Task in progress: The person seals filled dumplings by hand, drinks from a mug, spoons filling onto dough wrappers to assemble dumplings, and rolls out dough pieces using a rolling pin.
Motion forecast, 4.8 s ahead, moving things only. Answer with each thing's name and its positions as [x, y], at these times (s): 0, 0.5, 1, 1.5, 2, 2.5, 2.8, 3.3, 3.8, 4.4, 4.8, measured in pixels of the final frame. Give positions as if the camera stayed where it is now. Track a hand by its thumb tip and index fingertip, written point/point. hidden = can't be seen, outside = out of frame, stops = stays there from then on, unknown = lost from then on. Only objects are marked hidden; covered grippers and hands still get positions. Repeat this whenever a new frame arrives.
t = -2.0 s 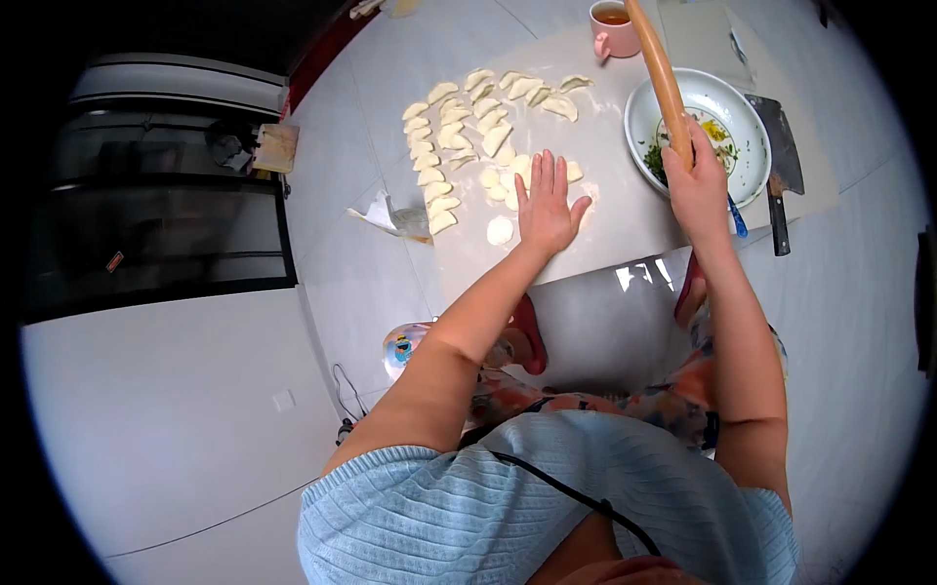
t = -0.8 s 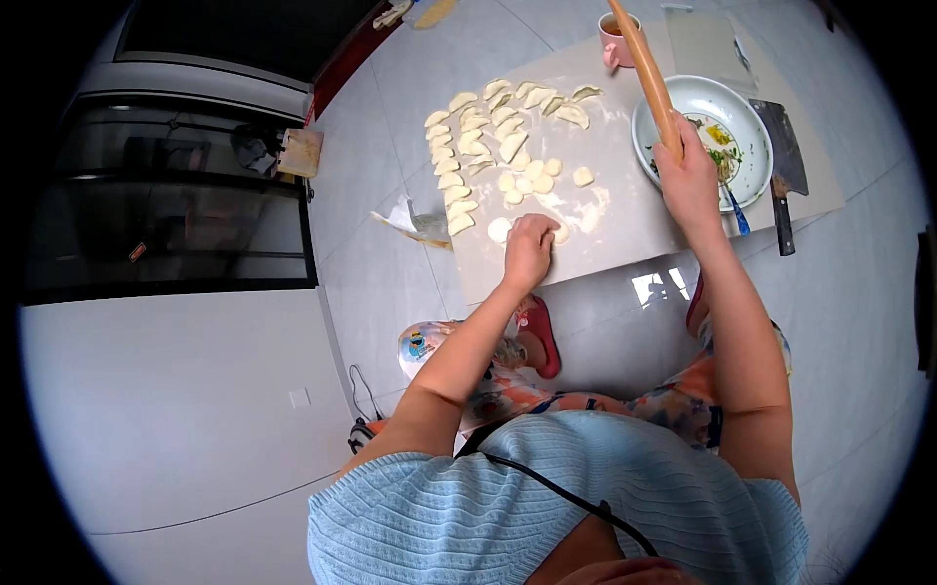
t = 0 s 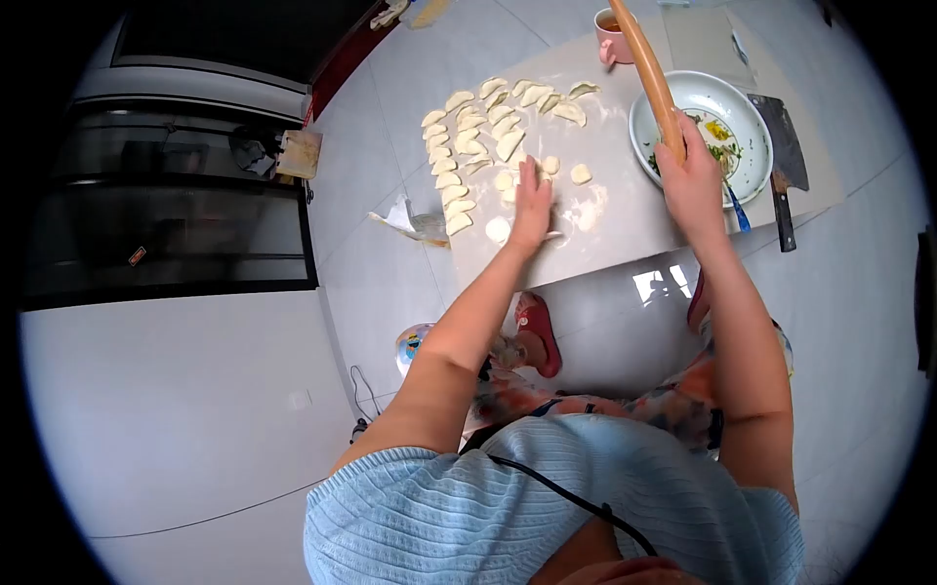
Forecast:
wooden rolling pin: [651, 76] [668, 78] [651, 79] [644, 75] [655, 76] [664, 76] [661, 76] [664, 82] stops
round dough piece: [580, 173] [580, 173] [580, 173] [580, 173] [580, 173] [580, 173] [583, 174] [583, 221] [588, 228] stops
round dough piece: [544, 246] [537, 255] [516, 244] stops
left hand: [554, 186]/[535, 163] [529, 245]/[524, 240] [494, 239]/[497, 243] [522, 246]/[511, 248] [587, 184]/[585, 167] [570, 224]/[563, 189] [584, 173]/[578, 156] [579, 201]/[574, 187] [619, 182]/[591, 149] [595, 236]/[583, 225] [546, 232]/[542, 222]

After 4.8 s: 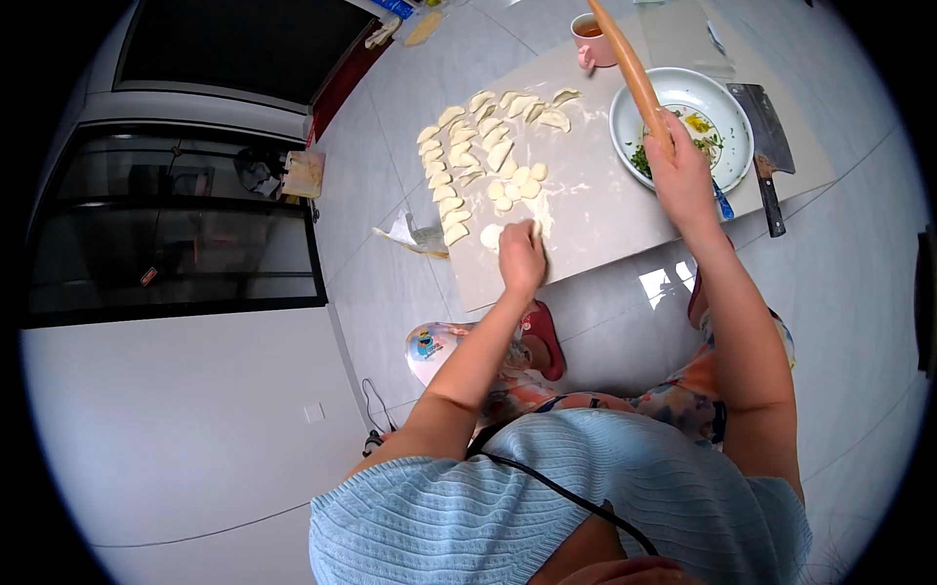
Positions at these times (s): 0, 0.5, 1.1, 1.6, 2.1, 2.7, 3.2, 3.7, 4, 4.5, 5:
wooden rolling pin: [634, 78] [599, 109] [583, 236] [575, 223] [563, 173] [555, 249] [546, 247] [548, 251] [529, 224] [559, 242] [557, 255]
round dough piece: [583, 233] [581, 228] [571, 229] [571, 229] [580, 224] [564, 242] [564, 242] [564, 242] [550, 223] [567, 237] [547, 236]
round dough piece: [508, 249] [508, 249] [505, 237] [503, 228] [498, 218] stops
flattened dough disc: [501, 238] [501, 238] [499, 229] [498, 223] [490, 215] stops
left hand: [536, 236]/[532, 226] [572, 243]/[573, 235] [544, 239]/[533, 213] [519, 241]/[487, 225] [576, 244]/[553, 212] [515, 248]/[484, 227] [511, 256]/[481, 238] [512, 262]/[481, 242] [477, 214]/[443, 208] [540, 237]/[534, 225] [526, 238]/[517, 231]
right hand: [650, 138]/[661, 112] [634, 171]/[638, 139] [630, 233]/[615, 217] [627, 230]/[623, 212] [620, 208]/[623, 184] [579, 241]/[571, 211] [565, 239]/[557, 195] [577, 244]/[570, 200] [547, 200]/[547, 158] [585, 238]/[573, 204] [589, 238]/[579, 230]

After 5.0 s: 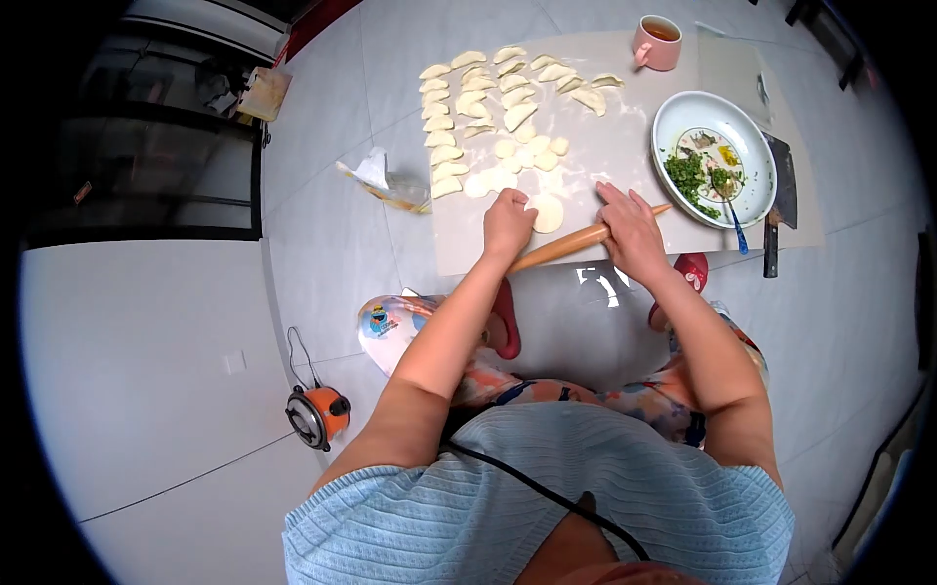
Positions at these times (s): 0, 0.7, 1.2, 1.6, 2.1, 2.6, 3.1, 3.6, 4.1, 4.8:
wooden rolling pin: [574, 241] [541, 201] [567, 235] [604, 142] [614, 123] [568, 227] [550, 189] [538, 201] [551, 220] [551, 237]
round dough piece: [545, 214] [538, 208] [541, 215] [558, 175] [553, 191] [549, 208] [549, 208] [549, 208] [549, 208] [487, 224]
round dough piece: [504, 181] [504, 181] [504, 181] [504, 181] [504, 181] [504, 181] [504, 181] [504, 181] [504, 181] [544, 203]
left hand: [534, 212]/[523, 202] [495, 177]/[467, 156] [528, 210]/[522, 198] [557, 175]/[554, 165] [584, 246]/[576, 206] [502, 219]/[480, 190] [500, 151]/[464, 132] [491, 192]/[460, 172] [533, 221]/[520, 197] [496, 193]/[494, 182]
right hand: [611, 232]/[606, 222] [562, 186]/[572, 148] [601, 220]/[590, 210] [643, 173]/[648, 154] [645, 168]/[657, 149] [601, 226]/[599, 210] [578, 174]/[589, 139] [558, 182]/[563, 140] [585, 224]/[580, 185] [606, 220]/[587, 211]

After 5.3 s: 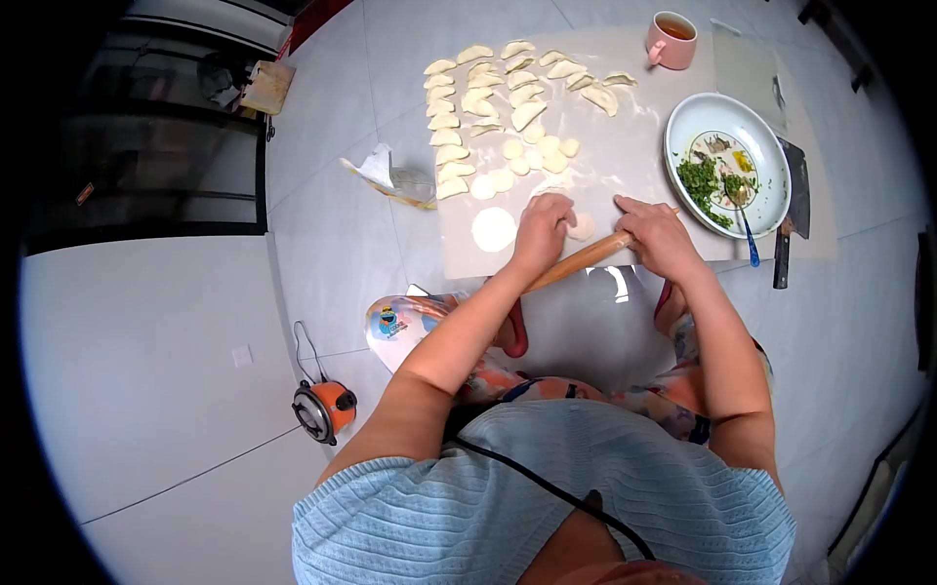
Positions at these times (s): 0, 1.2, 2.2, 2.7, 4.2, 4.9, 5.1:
wooden rolling pin: [590, 254] [583, 240] [608, 249] [562, 213] [546, 209] [562, 240] [573, 248]
left hand: [560, 218]/[563, 214] [505, 243]/[483, 217] [587, 256]/[583, 215] [515, 187]/[483, 162] [502, 196]/[470, 173] [555, 217]/[546, 205] [557, 216]/[547, 208]
right hand: [637, 238]/[626, 232] [626, 234]/[618, 222] [631, 238]/[624, 230] [593, 203]/[599, 164] [580, 180]/[591, 139] [596, 241]/[585, 221] [612, 238]/[604, 228]

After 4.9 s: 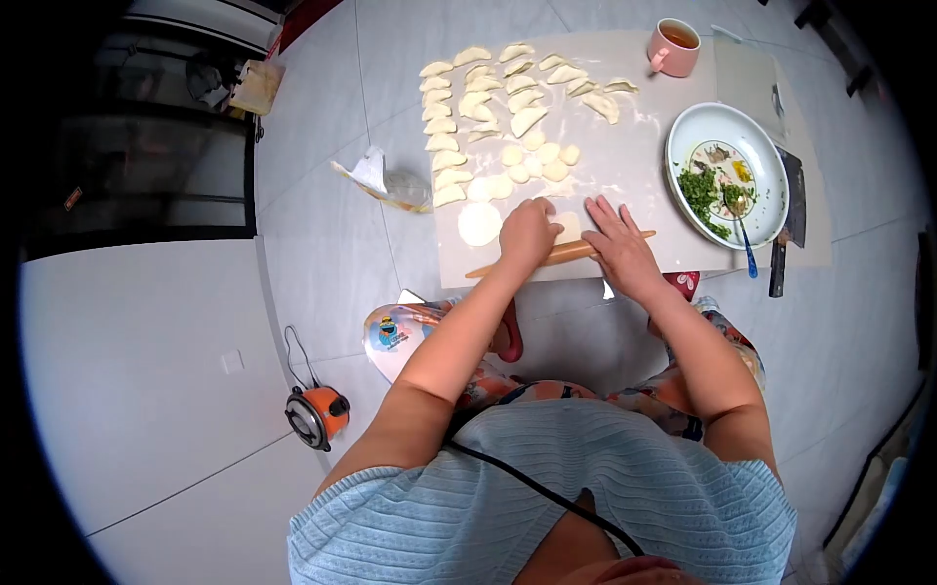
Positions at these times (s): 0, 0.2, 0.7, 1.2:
wooden rolling pin: [565, 252] [576, 260] [591, 256] [590, 252]
round dough piece: [565, 228] [564, 235] [541, 205] [571, 233]
left hand: [558, 227]/[548, 214] [560, 226]/[550, 217] [533, 214]/[531, 204] [562, 263]/[549, 226]
right hand: [598, 252]/[588, 232] [615, 250]/[608, 240] [633, 247]/[628, 237] [625, 250]/[619, 236]

